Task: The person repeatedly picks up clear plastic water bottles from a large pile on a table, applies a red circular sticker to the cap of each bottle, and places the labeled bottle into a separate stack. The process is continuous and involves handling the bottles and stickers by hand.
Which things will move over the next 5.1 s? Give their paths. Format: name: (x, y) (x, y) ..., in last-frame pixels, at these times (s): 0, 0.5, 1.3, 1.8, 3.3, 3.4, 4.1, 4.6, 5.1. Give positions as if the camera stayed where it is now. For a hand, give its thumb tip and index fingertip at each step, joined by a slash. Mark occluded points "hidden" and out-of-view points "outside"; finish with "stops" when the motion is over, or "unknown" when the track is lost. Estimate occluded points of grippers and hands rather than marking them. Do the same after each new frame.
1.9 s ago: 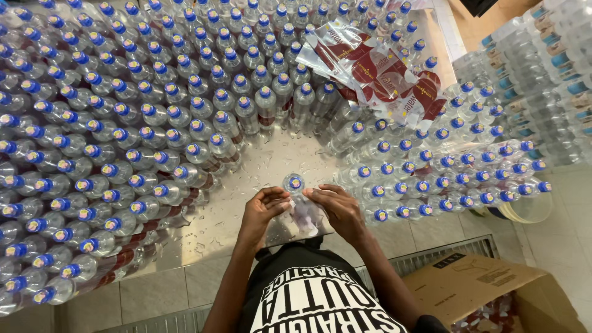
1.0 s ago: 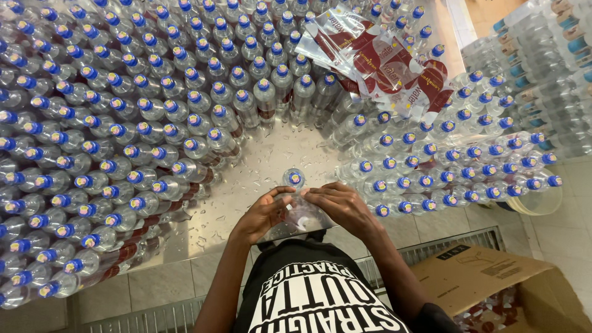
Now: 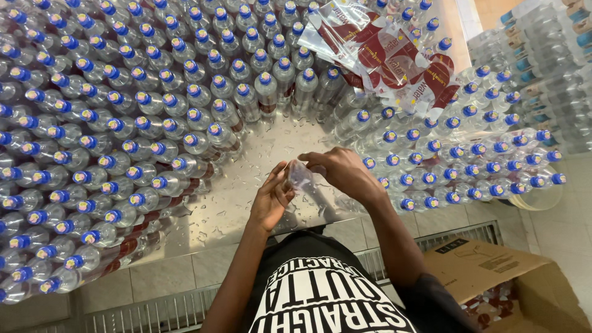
clear water bottle with blue cap: (298, 172) (298, 172) (298, 172) (298, 172) (291, 172) (282, 164) (246, 128) stops
clear water bottle with blue cap: (352, 125) (352, 125) (352, 125) (352, 125) (352, 125) (352, 125) (358, 126) (300, 168) (288, 185)
maroon and clear label sleeve: (302, 182) (297, 171) (294, 173) (295, 171) (290, 182) (282, 174) (250, 139) stops
left hand: (283, 175)/(285, 164) (276, 181)/(269, 170) (294, 190)/(286, 175) (301, 192)/(288, 170) (290, 179)/(280, 161) (281, 175)/(265, 157) (267, 197)/(257, 182) (311, 188)/(285, 161) (294, 193)/(267, 171)
right hand: (311, 169)/(308, 168) (314, 162)/(306, 152) (299, 186)/(301, 163) (296, 190)/(302, 159) (283, 185)/(288, 163) (278, 175)/(282, 156) (353, 123)/(364, 111) (300, 172)/(300, 160) (363, 67)/(366, 51)

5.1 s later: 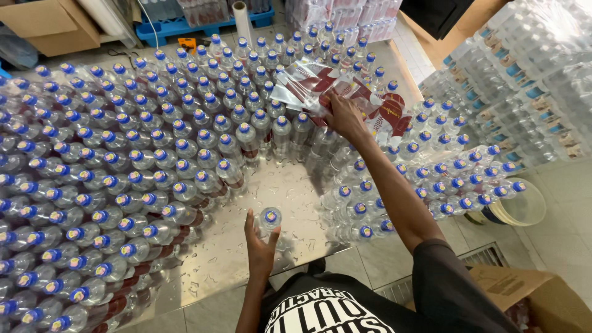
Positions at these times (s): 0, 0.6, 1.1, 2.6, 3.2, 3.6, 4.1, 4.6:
clear water bottle with blue cap: (270, 220) hidden hidden (274, 221) (274, 221) (272, 222) (270, 221) (259, 174)
maroon and clear label sleeve: (337, 97) (240, 228) (255, 229) (278, 221) (270, 214) (274, 230) (273, 230) (261, 185)
left hand: (277, 227)/(250, 210) (231, 219)/(244, 207) (248, 227)/(246, 223) (259, 219)/(258, 213) (260, 236)/(257, 219) (257, 232)/(253, 216) (274, 228)/(260, 210) (259, 225)/(246, 209)
right hand: (325, 112)/(326, 99) (272, 235)/(262, 237) (294, 231)/(277, 231) (294, 229)/(282, 210) (264, 235)/(276, 202) (265, 233)/(275, 208) (271, 235)/(274, 212) (255, 189)/(262, 173)

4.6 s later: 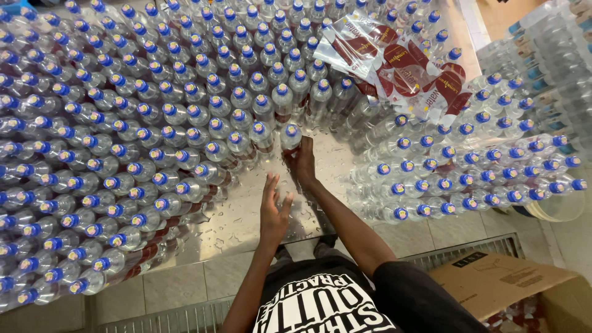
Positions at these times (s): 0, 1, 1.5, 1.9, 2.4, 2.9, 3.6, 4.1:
clear water bottle with blue cap: (291, 139) (279, 125) stops
clear water bottle with blue cap: (370, 173) (370, 173) (370, 173) (370, 173) (370, 173) (370, 173) (310, 188) (304, 188)
maroon and clear label sleeve: (291, 151) (280, 136) stops
maroon and clear label sleeve: hidden (396, 76) (317, 202) (276, 226) (263, 228) (289, 220) (284, 203) (293, 211)
maroon and clear label sleeve: hidden (399, 80) (333, 160) (327, 157) hidden hidden hidden hidden
left hand: (291, 193)/(278, 175) (303, 213)/(300, 198) (309, 179)/(325, 175) (269, 217)/(273, 211) (254, 225)/(253, 220) (285, 213)/(281, 202) (286, 200)/(272, 190) (306, 210)/(280, 188)
right hand: (285, 154)/(294, 139) (410, 79)/(409, 80) (338, 199)/(336, 207) (316, 177)/(325, 154) (326, 138)/(323, 141) (384, 118)/(390, 114) (307, 194)/(310, 182) (296, 229)/(301, 195)

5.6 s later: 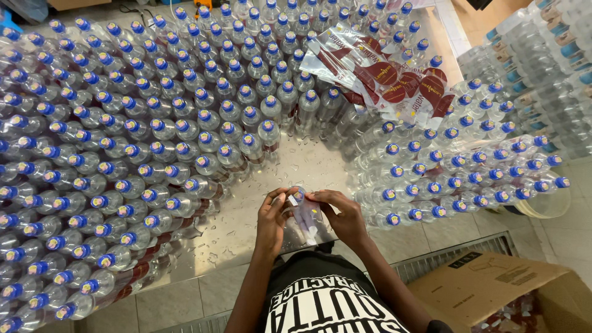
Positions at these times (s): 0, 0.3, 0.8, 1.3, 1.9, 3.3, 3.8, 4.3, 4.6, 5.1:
maroon and clear label sleeve: (305, 217) (305, 215) (312, 219) (312, 211) (299, 200) (300, 197) (295, 208) stops
left hand: (282, 196)/(285, 190) (279, 199)/(280, 196) (288, 199)/(290, 193) (290, 201)/(286, 194) (280, 194)/(280, 189) (301, 213)/(286, 193) (280, 209)/(278, 189) (293, 204)/(284, 186) (292, 206)/(285, 186) (293, 200)/(287, 182)
right hand: (317, 202)/(311, 198) (316, 198)/(310, 194) (314, 200)/(307, 198) (303, 219)/(304, 190) (303, 189)/(301, 184) (305, 210)/(307, 189) (287, 211)/(297, 188) (289, 213)/(294, 189) (288, 212)/(294, 189) (287, 208)/(294, 187)

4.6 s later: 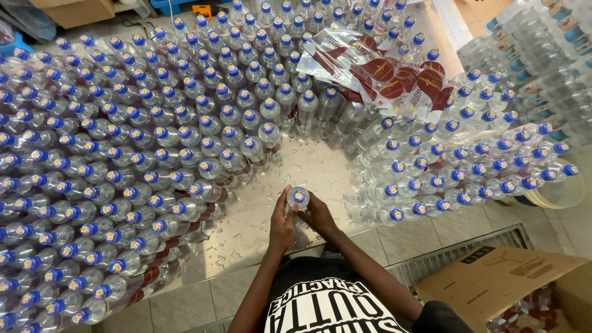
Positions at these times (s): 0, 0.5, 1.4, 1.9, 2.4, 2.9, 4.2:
clear water bottle with blue cap: (298, 199) (299, 195) (306, 112) stops
clear water bottle with blue cap: (382, 214) (382, 214) (382, 214) (380, 196) (316, 199) (299, 197) (299, 197)
maroon and clear label sleeve: (299, 208) (299, 205) hidden hidden hidden hidden (290, 134)
maroon and clear label sleeve: (435, 100) (435, 100) (435, 100) (435, 100) (435, 100) (439, 101) (299, 219)
left hand: (297, 205)/(289, 186) (297, 199)/(291, 182) (279, 231)/(272, 219) (351, 235)/(353, 220) (329, 202)/(311, 184) (314, 207)/(274, 183) (310, 224)/(292, 208)
right hand: (294, 212)/(299, 189) (293, 207)/(299, 187) (308, 160)/(310, 147) (378, 198)/(386, 187) (321, 204)/(321, 192) (441, 119)/(429, 105) (307, 227)/(308, 210)

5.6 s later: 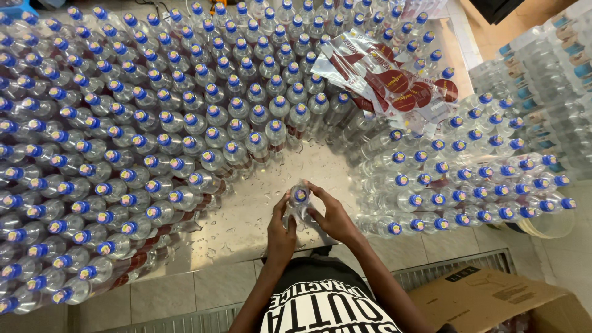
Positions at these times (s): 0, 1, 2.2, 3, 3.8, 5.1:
clear water bottle with blue cap: (300, 196) (299, 199) (317, 131) stops
clear water bottle with blue cap: (380, 226) (380, 226) (375, 225) (300, 193) (311, 200) (309, 196)
maroon and clear label sleeve: (299, 203) (299, 209) (314, 142) stops
maroon and clear label sleeve: hidden (392, 83) (392, 83) (395, 84) (380, 93) (302, 214)
left hand: (291, 216)/(289, 194) (299, 206)/(289, 187) (318, 234)/(319, 220) (317, 198)/(300, 179) (311, 217)/(311, 200) (308, 209)/(299, 210)
right hand: (306, 210)/(305, 184) (292, 210)/(300, 190) (386, 233)/(398, 217) (370, 112)/(371, 99) (385, 97)/(381, 97) (310, 229)/(321, 202)

